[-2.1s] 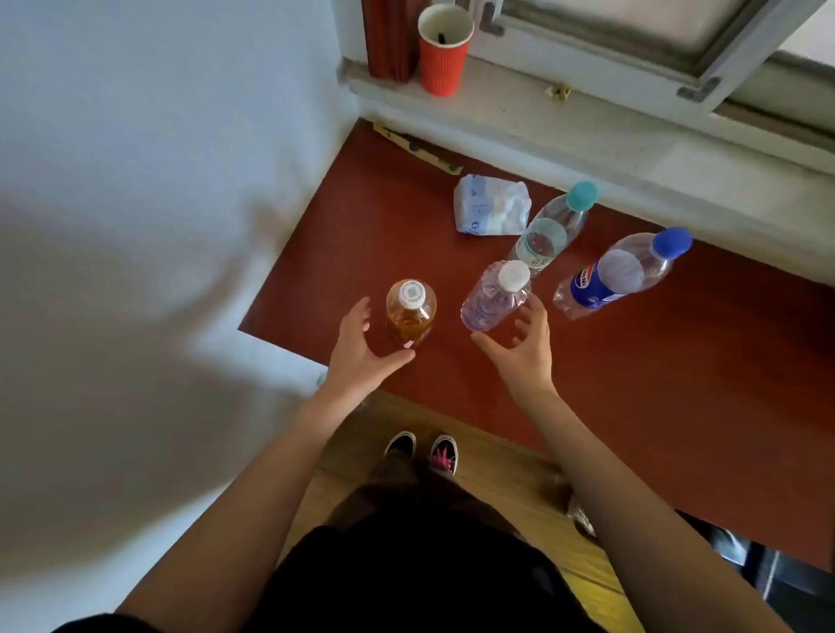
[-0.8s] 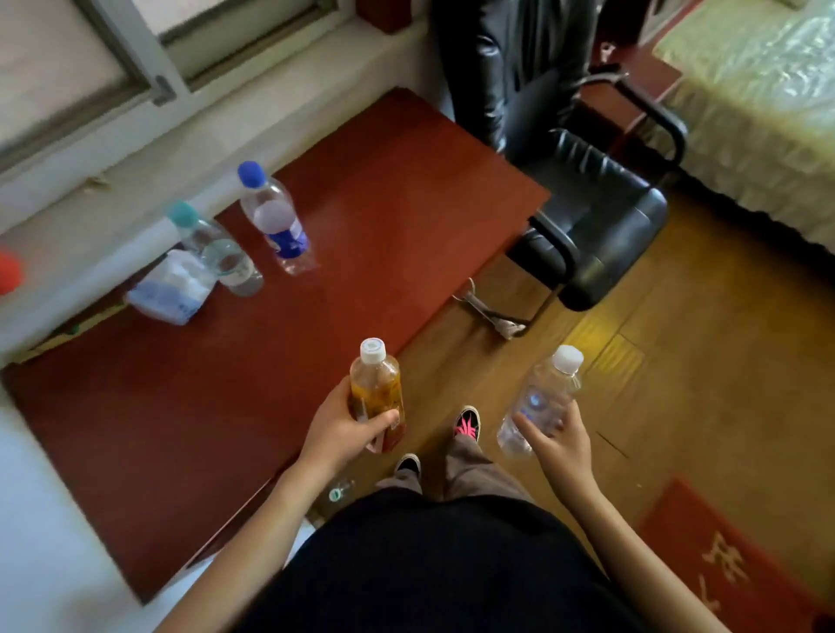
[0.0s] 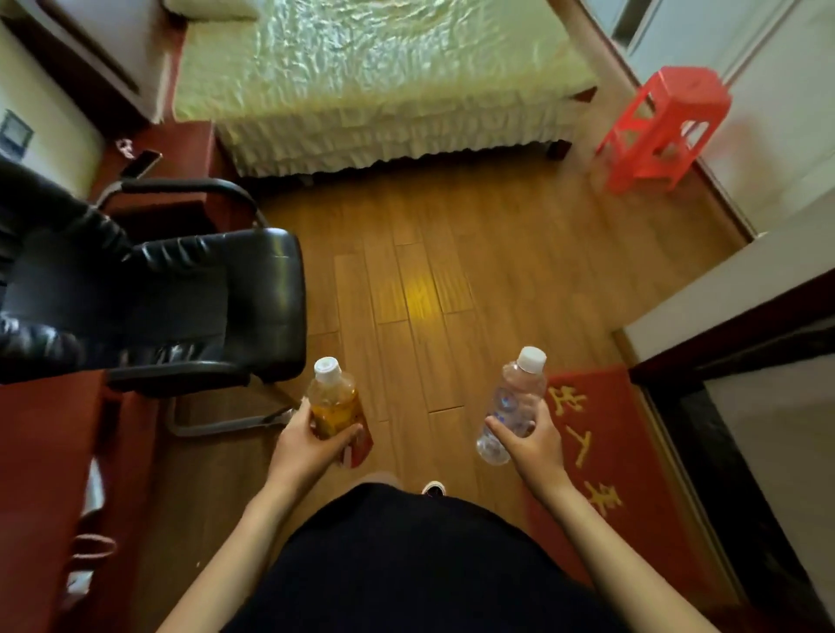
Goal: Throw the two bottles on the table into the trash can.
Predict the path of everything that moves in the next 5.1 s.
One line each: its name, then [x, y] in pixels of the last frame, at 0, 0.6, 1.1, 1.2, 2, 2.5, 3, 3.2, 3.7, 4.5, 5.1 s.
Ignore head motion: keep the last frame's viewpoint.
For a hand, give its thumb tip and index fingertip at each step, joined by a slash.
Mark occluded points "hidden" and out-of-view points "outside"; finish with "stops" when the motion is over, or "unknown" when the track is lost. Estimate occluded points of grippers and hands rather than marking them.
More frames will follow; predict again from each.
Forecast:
bottle of amber tea with white cap: [338, 411] [446, 168] [545, 86] [567, 74] [767, 7] outside outside outside [801, 247] [823, 223] outside
clear bottle with white cap and pale label: [513, 406] [570, 230] [641, 144] [663, 124] [800, 92] outside outside outside [828, 249] [797, 255] outside
left hand: [360, 427]/[340, 399] [457, 187]/[450, 167] [550, 101]/[548, 88] [573, 88]/[569, 75] [761, 24]/[770, 9] outside outside outside [798, 246]/[808, 243] [788, 232]/[780, 236] outside
right hand: [488, 423]/[509, 401] [549, 236]/[565, 229] [624, 144]/[640, 147] [646, 124]/[663, 126] [784, 85]/[800, 101] outside outside outside [817, 237]/[828, 255] [788, 245]/[796, 260] outside

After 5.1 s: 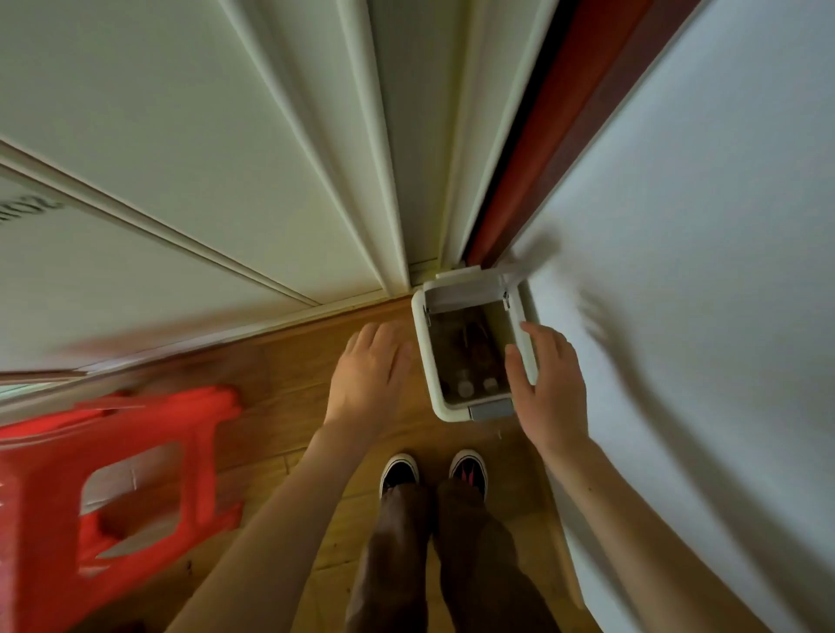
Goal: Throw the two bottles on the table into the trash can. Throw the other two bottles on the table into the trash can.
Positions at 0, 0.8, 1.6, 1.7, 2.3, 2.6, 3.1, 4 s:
left hand: [403, 341]/[400, 325] outside unknown
right hand: [511, 346]/[521, 326] outside unknown

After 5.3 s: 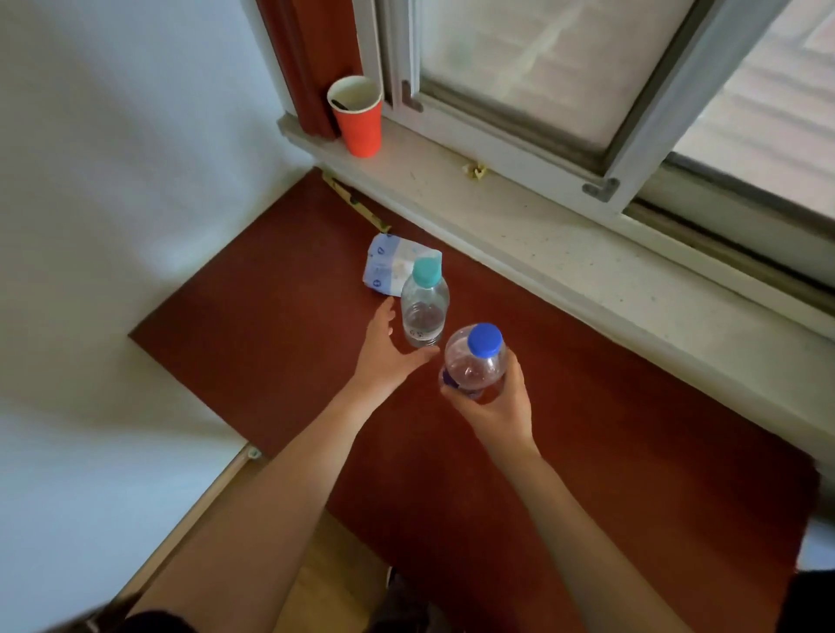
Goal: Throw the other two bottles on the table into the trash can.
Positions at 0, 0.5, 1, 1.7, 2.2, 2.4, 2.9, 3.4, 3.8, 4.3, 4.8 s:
water bottle with teal cap: [424, 304] [407, 308] [233, 543] outside hidden hidden hidden hidden hidden hidden hidden
bottle with blue cap and blue label: [474, 362] [487, 357] [382, 465] outside outside hidden hidden hidden hidden hidden hidden
left hand: [440, 349]/[400, 302] [429, 343]/[414, 312] [264, 568]/[243, 539] outside unknown
right hand: [441, 391]/[481, 341] [454, 384]/[483, 351] [348, 539]/[365, 495] outside outside unknown

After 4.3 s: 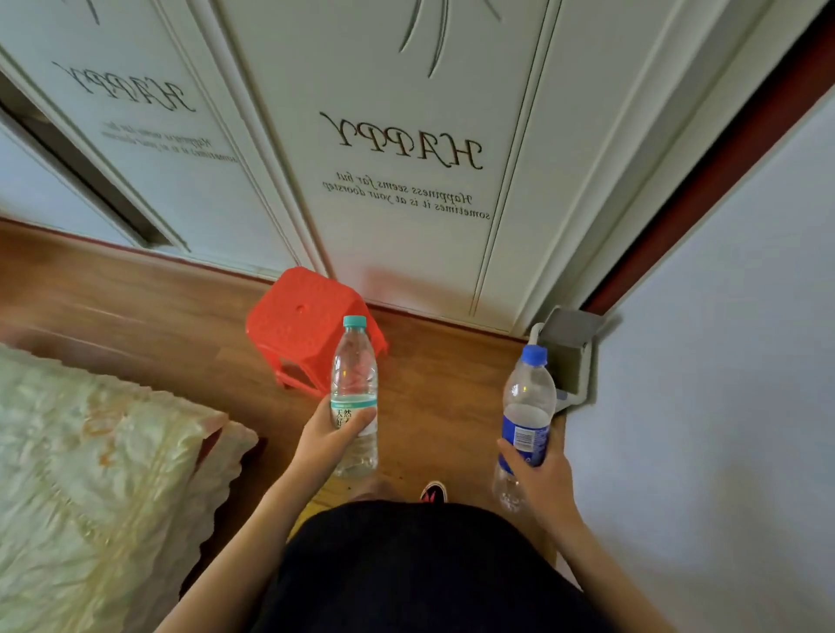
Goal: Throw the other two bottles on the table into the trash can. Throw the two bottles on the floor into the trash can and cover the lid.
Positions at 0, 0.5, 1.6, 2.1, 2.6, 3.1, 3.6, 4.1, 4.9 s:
water bottle with teal cap: [354, 397] [457, 244] [560, 351] [569, 352] hidden hidden hidden hidden hidden
bottle with blue cap and blue label: [526, 426] [565, 327] [597, 365] [592, 367] [563, 375] [562, 364] stops
left hand: [374, 409]/[361, 397] [461, 272]/[452, 265] [562, 365]/[548, 364] [547, 353]/[540, 345] [534, 349]/[530, 354] [534, 351]/[530, 352] [556, 296]/[556, 300] [547, 261]/[551, 269] [579, 332]/[573, 338]
right hand: [500, 443]/[527, 423] [538, 328]/[567, 331] [579, 361]/[591, 367] [573, 369]/[588, 366] [555, 366]/[563, 377] [564, 361]/[574, 364] [614, 341]/[612, 345] [643, 356]/[647, 350] [504, 490]/[510, 493]

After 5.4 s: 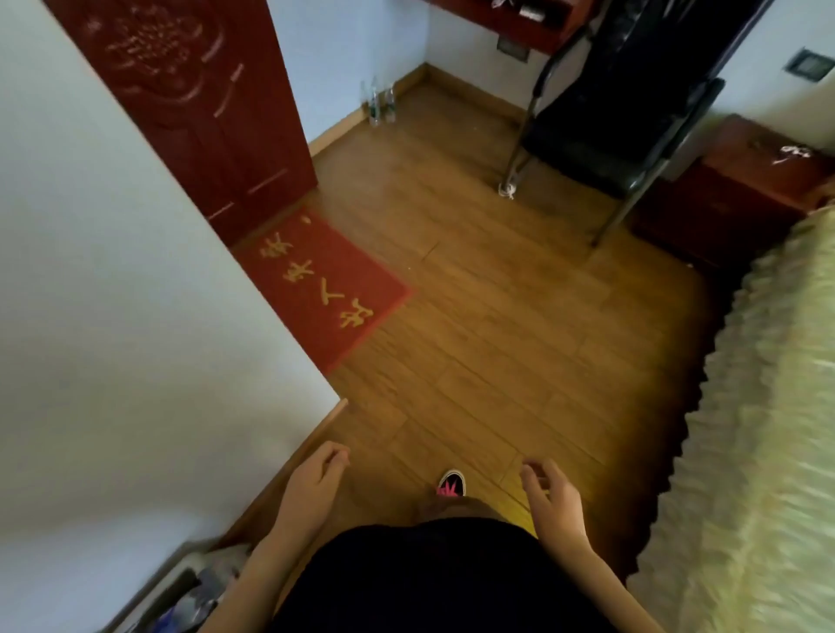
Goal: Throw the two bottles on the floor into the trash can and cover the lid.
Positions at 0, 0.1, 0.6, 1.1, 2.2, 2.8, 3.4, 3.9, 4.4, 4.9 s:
water bottle with green label and white cap: [374, 106] [374, 106] [374, 106] [374, 106] [374, 106] [374, 106] [374, 106] [372, 102] [361, 6] outside
water bottle with green label and white cap: [390, 103] [390, 103] [390, 103] [390, 103] [390, 103] [390, 103] [390, 103] [393, 95] [391, 7] outside
left hand: [343, 457]/[357, 460] [376, 417]/[388, 419] [436, 244]/[443, 250] [475, 87]/[483, 90] outside outside [383, 107]/[365, 106] [382, 105]/[372, 103] [370, 8]/[361, 7] outside
right hand: [522, 466]/[516, 466] [541, 427]/[535, 428] [567, 262]/[562, 264] [583, 134]/[580, 135] outside outside [394, 99]/[397, 89] [390, 102]/[391, 91] [388, 7]/[392, 7] outside

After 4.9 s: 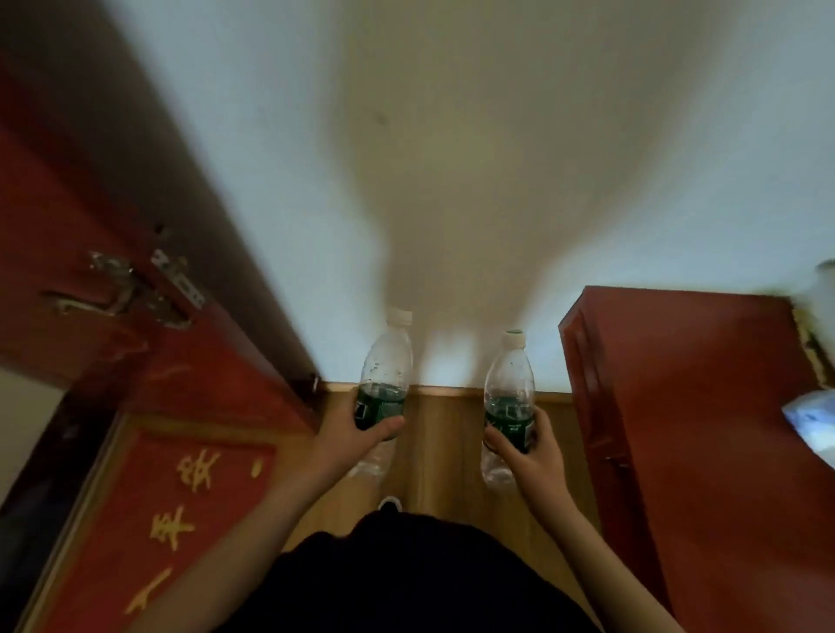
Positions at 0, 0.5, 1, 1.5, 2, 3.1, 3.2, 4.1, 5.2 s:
water bottle with green label and white cap: [381, 395] outside outside hidden hidden hidden hidden outside outside
water bottle with green label and white cap: [508, 411] [411, 516] outside outside outside hidden hidden outside outside
left hand: [403, 422]/[386, 393] outside outside unknown
right hand: [486, 437]/[508, 410] [414, 556]/[410, 514] outside outside outside unknown

